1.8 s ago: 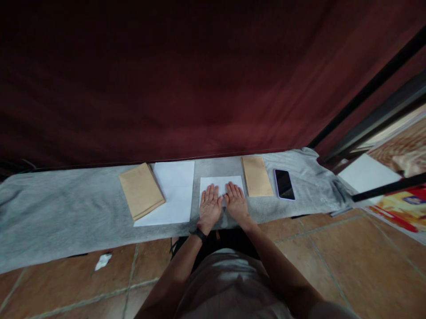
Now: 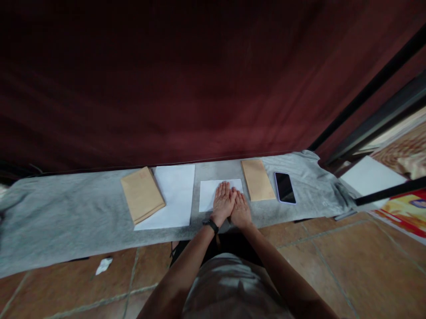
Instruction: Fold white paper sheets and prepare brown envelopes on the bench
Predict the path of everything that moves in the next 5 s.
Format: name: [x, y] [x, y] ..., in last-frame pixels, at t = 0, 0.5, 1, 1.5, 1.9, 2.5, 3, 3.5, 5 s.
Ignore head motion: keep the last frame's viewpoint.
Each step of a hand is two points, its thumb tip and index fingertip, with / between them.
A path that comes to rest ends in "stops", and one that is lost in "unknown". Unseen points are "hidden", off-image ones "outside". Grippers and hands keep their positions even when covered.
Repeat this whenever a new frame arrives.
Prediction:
left hand: [233, 195]/[229, 184] [213, 192]/[207, 182] [221, 211]/[218, 198] [216, 212]/[214, 199] [210, 215]/[203, 203] [220, 212]/[218, 199] [219, 213]/[218, 199] [224, 193]/[221, 183] [218, 208]/[215, 196]
right hand: [231, 206]/[230, 192] [228, 203]/[230, 191] [229, 203]/[230, 191] [230, 213]/[232, 200] [238, 218]/[241, 203] [230, 210]/[232, 197] [228, 193]/[232, 183] [229, 194]/[233, 183] [231, 215]/[233, 201]

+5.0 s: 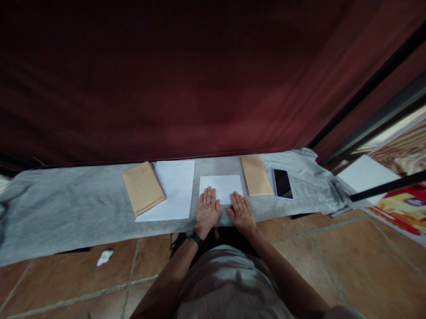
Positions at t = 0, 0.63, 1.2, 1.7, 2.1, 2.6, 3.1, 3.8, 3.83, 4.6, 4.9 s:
left hand: [217, 202]/[214, 190] [223, 215]/[224, 201] [224, 216]/[223, 202] [224, 216]/[224, 202] [223, 215]/[224, 202] [216, 209]/[209, 197] [222, 190]/[216, 179] [212, 191]/[206, 181] [212, 191]/[206, 181] [208, 195]/[205, 183] [210, 208]/[211, 196]
right hand: [229, 209]/[232, 196] [235, 213]/[239, 199] [227, 215]/[227, 202] [240, 215]/[243, 201] [228, 212]/[228, 199] [234, 211]/[235, 199] [233, 212]/[234, 198] [219, 192]/[218, 183] [219, 191]/[218, 182] [226, 185]/[230, 177] [225, 179]/[224, 174]

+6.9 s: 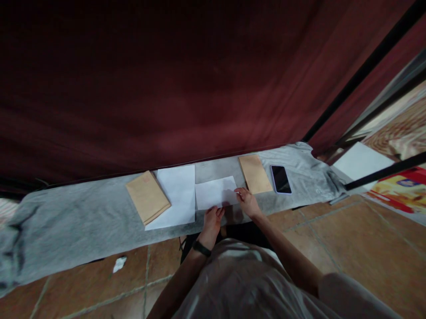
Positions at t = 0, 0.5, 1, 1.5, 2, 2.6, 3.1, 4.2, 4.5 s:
left hand: [218, 206]/[215, 207] [220, 207]/[221, 209] [226, 215]/[223, 201] [218, 218]/[210, 205] [227, 207]/[227, 194] [212, 206]/[206, 196] [223, 201]/[221, 189] [221, 195]/[219, 184] [219, 194]/[218, 183]
right hand: [237, 195]/[233, 192] [232, 204]/[227, 199] [226, 211]/[221, 202] [240, 212]/[241, 198] [223, 204]/[220, 193] [232, 205]/[237, 193] [223, 197]/[221, 188] [223, 191]/[223, 182] [221, 191]/[220, 183]

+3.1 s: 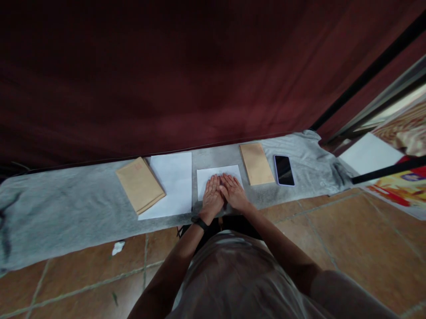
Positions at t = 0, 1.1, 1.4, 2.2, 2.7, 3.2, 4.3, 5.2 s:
left hand: [221, 192]/[220, 179] [219, 186]/[218, 174] [217, 185]/[217, 173] [208, 181]/[202, 171] [219, 194]/[216, 181] [221, 205]/[221, 190] [225, 212]/[223, 195] [225, 212]/[214, 197]
right hand: [221, 188]/[220, 178] [222, 182]/[222, 172] [220, 181]/[219, 172] [227, 177]/[232, 167] [227, 178]/[231, 167] [223, 203]/[223, 191] [226, 209]/[224, 195] [225, 200]/[224, 187]

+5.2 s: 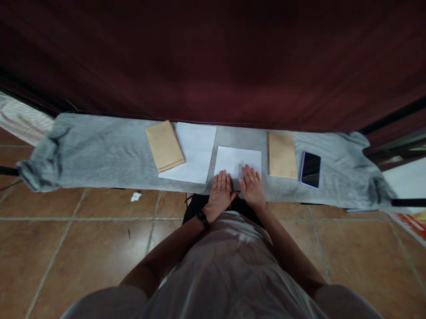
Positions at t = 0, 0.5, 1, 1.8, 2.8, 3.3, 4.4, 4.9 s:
left hand: [236, 193]/[229, 176] [239, 182]/[240, 170] [232, 180]/[227, 167] [220, 172]/[217, 162] [234, 180]/[232, 167] [228, 177]/[224, 164] [232, 171]/[228, 158] [236, 169]/[236, 157]
right hand: [240, 182]/[242, 169] [241, 180]/[239, 170] [249, 183]/[254, 172] [252, 186]/[256, 175] [244, 180]/[247, 170] [251, 184]/[258, 173] [246, 173]/[252, 162] [241, 166]/[243, 157]

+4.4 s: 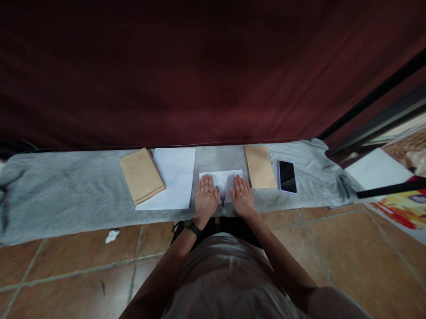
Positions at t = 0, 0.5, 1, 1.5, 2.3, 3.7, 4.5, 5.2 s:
folded white paper sheet: [222, 186] [222, 186] [221, 187] [223, 188] [218, 175] [222, 187] stops
left hand: [215, 190]/[210, 177] [219, 187]/[218, 175] [213, 190]/[207, 178] [213, 191]/[207, 180] [195, 187]/[198, 183] [209, 195]/[209, 199] [222, 203]/[224, 193] [231, 209]/[230, 193]
right hand: [230, 190]/[234, 178] [224, 184]/[225, 174] [231, 180]/[233, 170] [236, 174]/[233, 172] [242, 167]/[238, 164] [236, 194]/[238, 183] [235, 192]/[237, 180] [235, 188]/[237, 178]

